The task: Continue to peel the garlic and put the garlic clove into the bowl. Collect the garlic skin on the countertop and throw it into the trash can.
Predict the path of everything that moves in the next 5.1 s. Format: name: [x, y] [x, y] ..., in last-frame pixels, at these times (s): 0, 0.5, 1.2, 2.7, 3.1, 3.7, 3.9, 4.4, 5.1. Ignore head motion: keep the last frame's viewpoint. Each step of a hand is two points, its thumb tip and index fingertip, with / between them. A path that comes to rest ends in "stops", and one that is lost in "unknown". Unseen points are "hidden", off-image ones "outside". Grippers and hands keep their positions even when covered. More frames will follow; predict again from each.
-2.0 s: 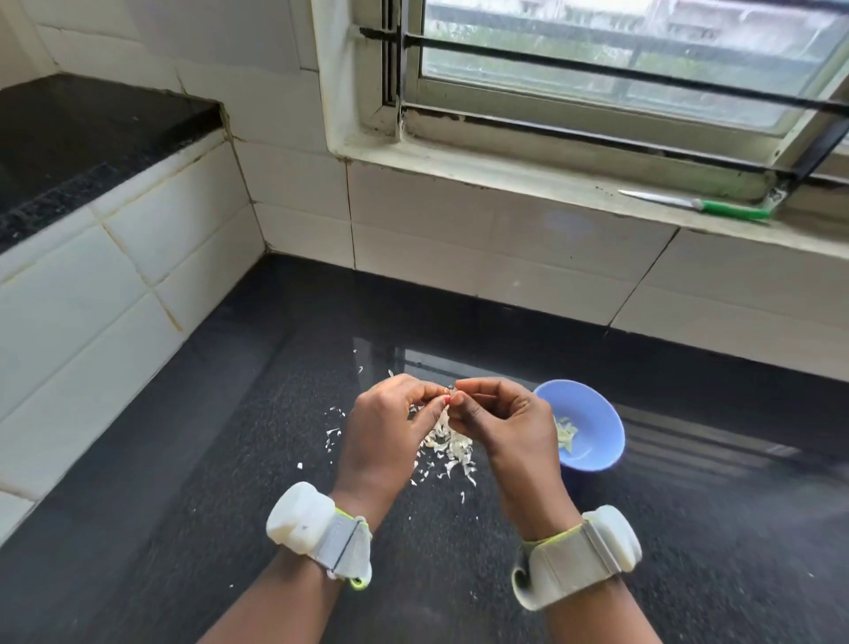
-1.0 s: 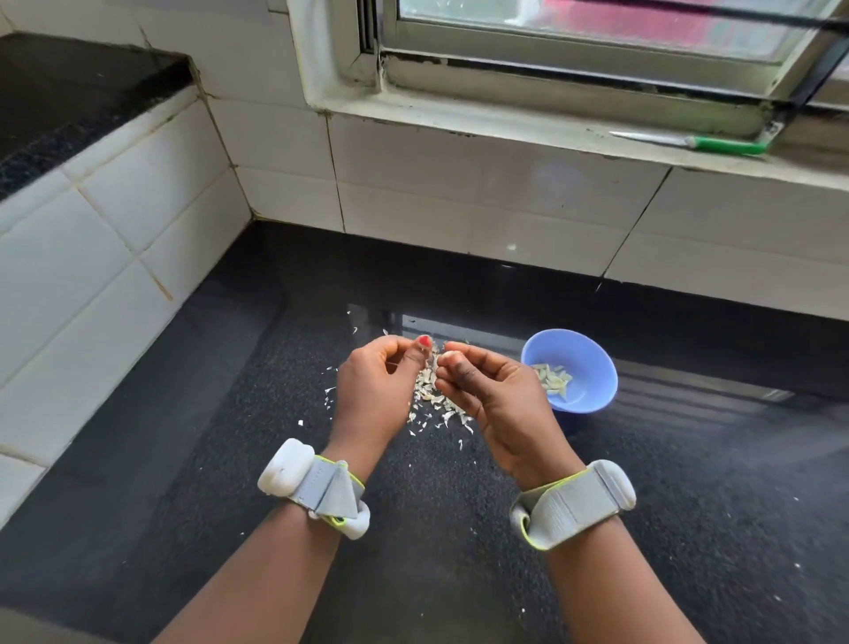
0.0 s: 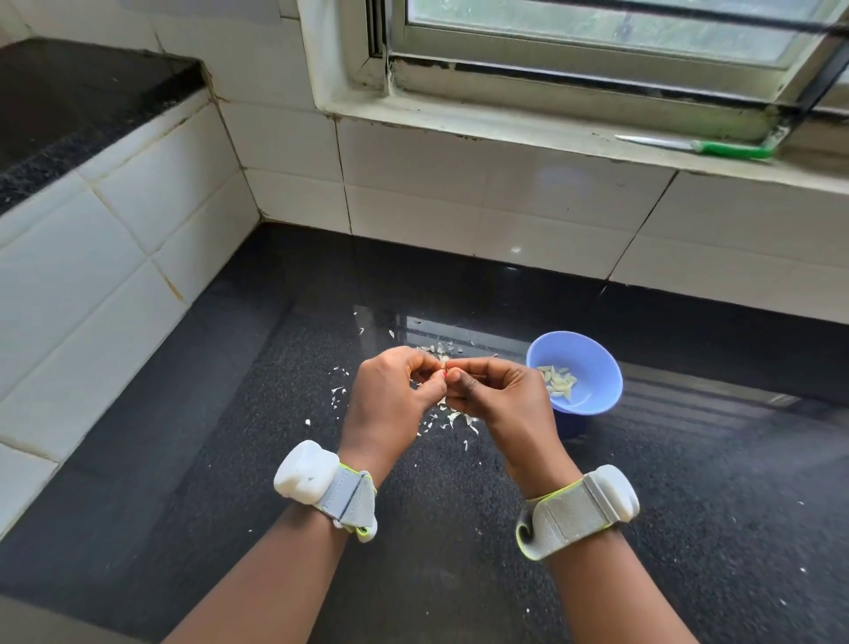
garlic clove: [444, 369] [450, 363] [445, 390] [449, 349] [443, 352] [441, 355] [441, 354] [441, 358] hidden
left hand: [444, 370]/[443, 370] [426, 355]/[409, 315] [411, 344]/[385, 326] [418, 356]/[426, 345] [444, 351]/[440, 354] [442, 354]/[437, 360] [438, 353]/[435, 361] [429, 345]/[427, 354] [413, 380]/[415, 382]
right hand: [448, 374]/[444, 364] [457, 369]/[444, 356] [443, 387]/[446, 401] [454, 352]/[471, 327] [446, 354]/[473, 327] [444, 357]/[470, 327] [445, 357]/[468, 331] [442, 363]/[460, 338] [571, 362]/[551, 347]

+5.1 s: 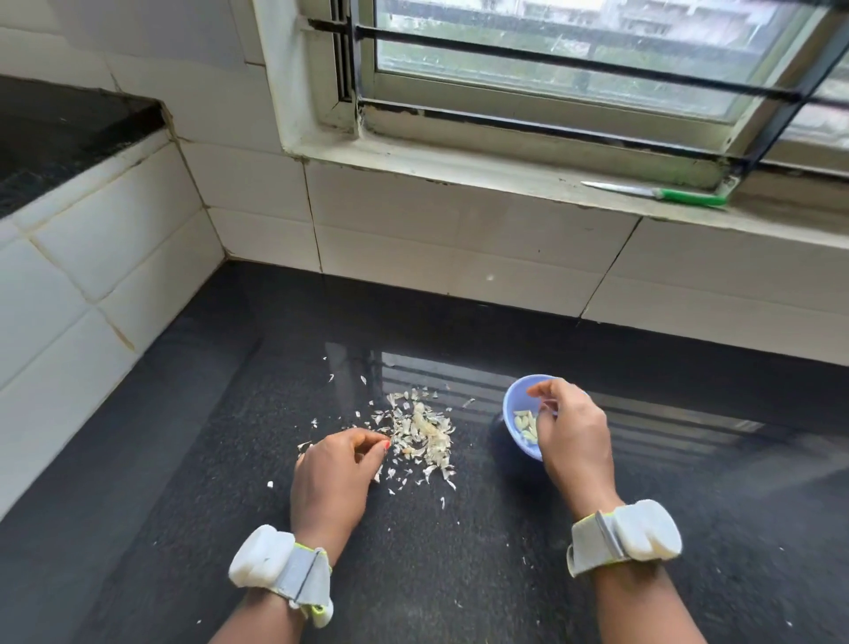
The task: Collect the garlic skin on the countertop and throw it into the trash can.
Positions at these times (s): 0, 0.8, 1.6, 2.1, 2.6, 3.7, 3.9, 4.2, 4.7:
blue plastic bowl: [529, 412] [529, 412] [529, 412] [529, 412] [529, 412] [529, 412] [529, 412] [529, 412] [550, 409]
pile of garlic skins: [422, 436] [422, 436] [367, 407] [380, 431] [366, 444] [380, 477] [388, 475] [375, 469] [374, 481]
left hand: [385, 434]/[387, 436] [315, 453]/[299, 444] [383, 434]/[362, 395] [365, 365]/[343, 338] [378, 433]/[381, 397] [351, 439]/[365, 437] [352, 437]/[365, 441] [340, 439]/[356, 417] [363, 440]/[373, 435]
right hand: [548, 409]/[527, 392] [420, 469]/[469, 424] [383, 421]/[399, 377] [394, 378]/[405, 353] [380, 432]/[374, 396] [417, 459]/[422, 412] [405, 492]/[447, 459] [377, 482]/[407, 418] [486, 432]/[505, 417]

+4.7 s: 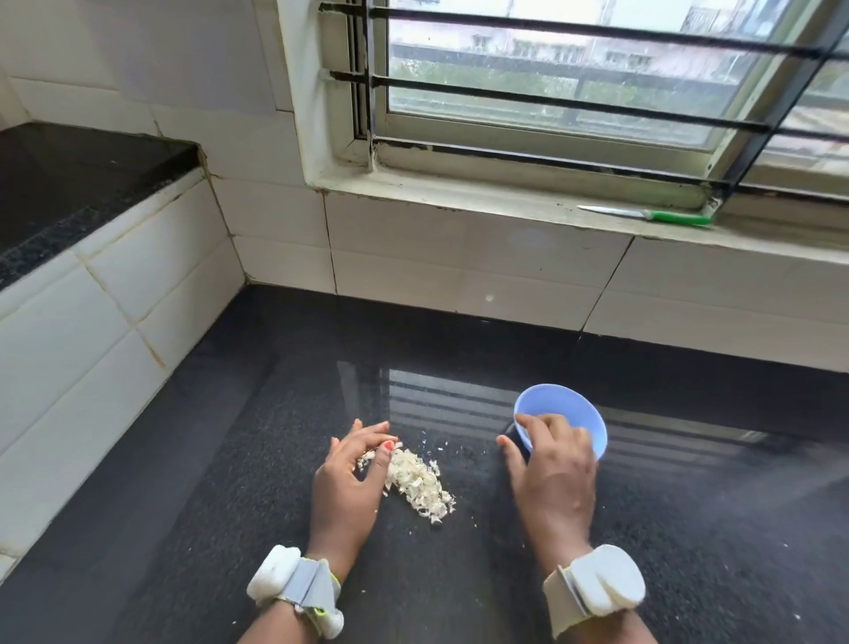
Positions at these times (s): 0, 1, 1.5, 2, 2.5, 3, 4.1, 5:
blue plastic bowl: [561, 416] [490, 353] stops
pile of garlic skins: [418, 481] [418, 481] [418, 481] [418, 481] [402, 478] [410, 478] [369, 478] [367, 486]
left hand: [388, 447]/[397, 442] [373, 445]/[386, 419] [453, 467]/[462, 437] [309, 521]/[268, 497] [355, 489]/[348, 462] [267, 449]/[290, 445] [364, 451]/[352, 404] [358, 479]/[354, 426]
right hand: [501, 439]/[518, 424] [513, 452]/[514, 430] [449, 384]/[422, 387] [545, 614]/[600, 559] [391, 505]/[444, 451] [293, 566]/[303, 504] [348, 498]/[359, 429] [343, 515]/[377, 428]

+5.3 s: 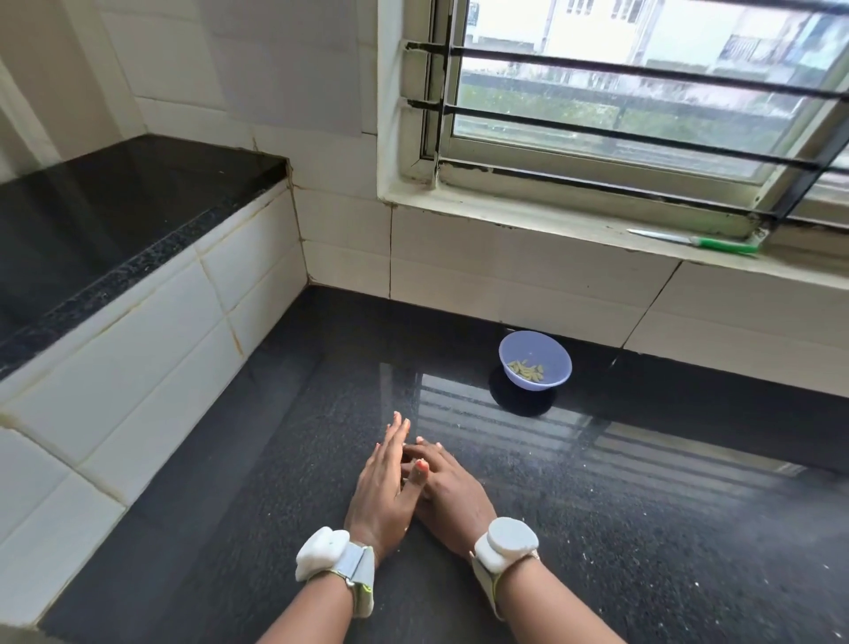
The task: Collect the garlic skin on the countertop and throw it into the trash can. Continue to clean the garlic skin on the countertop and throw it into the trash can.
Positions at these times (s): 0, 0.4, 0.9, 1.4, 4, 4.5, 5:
pile of garlic skins: [411, 471] [421, 465] [431, 473] [458, 478] hidden hidden [446, 499]
left hand: [426, 463]/[407, 416] [425, 476]/[416, 432] [412, 452]/[418, 435] [382, 446]/[424, 435] unknown
right hand: [402, 490]/[392, 463] [418, 505]/[404, 480] [432, 508]/[419, 491] [452, 472]/[456, 455] outside unknown

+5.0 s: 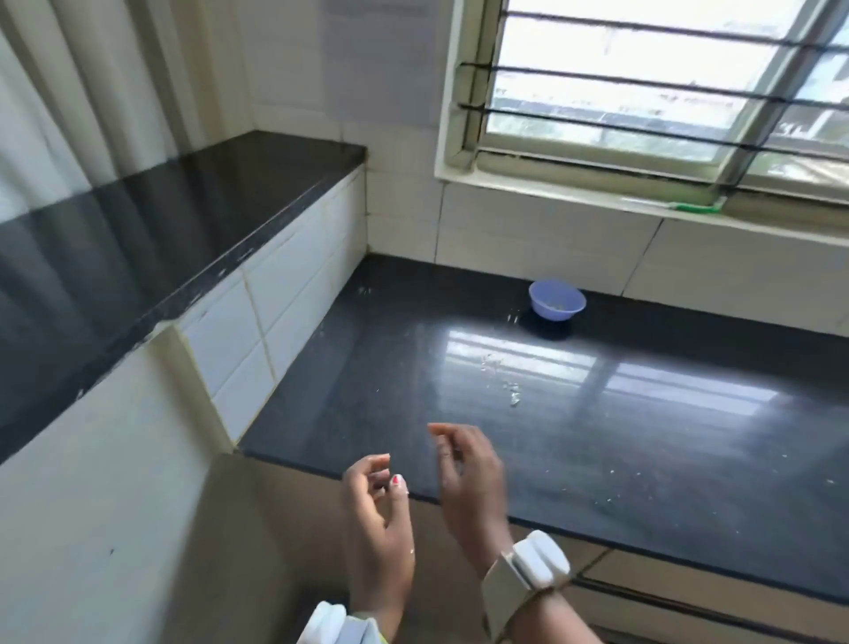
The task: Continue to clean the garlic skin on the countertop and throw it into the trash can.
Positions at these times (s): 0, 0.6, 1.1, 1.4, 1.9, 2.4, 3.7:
pile of garlic skins: [509, 388] [509, 388] [499, 389] [494, 390] [484, 392] [480, 388] [505, 379]
left hand: [412, 445]/[410, 424] [497, 375]/[486, 368] [494, 369]/[481, 352] [489, 367]/[474, 350] [489, 359]/[470, 352] [486, 363]/[473, 351] [417, 381]/[451, 373]
right hand: [455, 431]/[445, 425] [506, 426]/[538, 412] [472, 364]/[473, 325] [498, 373]/[489, 344] [478, 393]/[499, 388] [489, 405]/[469, 402] [508, 376]/[501, 371]

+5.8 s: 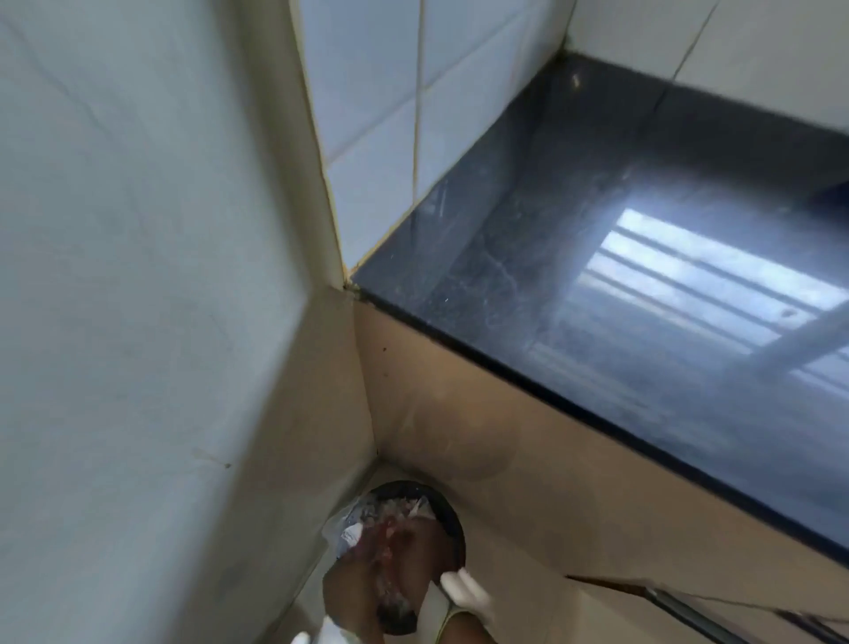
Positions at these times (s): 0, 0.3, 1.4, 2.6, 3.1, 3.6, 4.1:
pile of garlic skins: hidden hidden [815, 294] [794, 310] [802, 312] [786, 311] [773, 316]
left hand: [365, 524]/[382, 534] [375, 469]/[403, 479] [790, 324]/[737, 272] outside/[765, 237] [815, 290]/[751, 260] [751, 319]/[732, 295] [746, 322]/[734, 297]

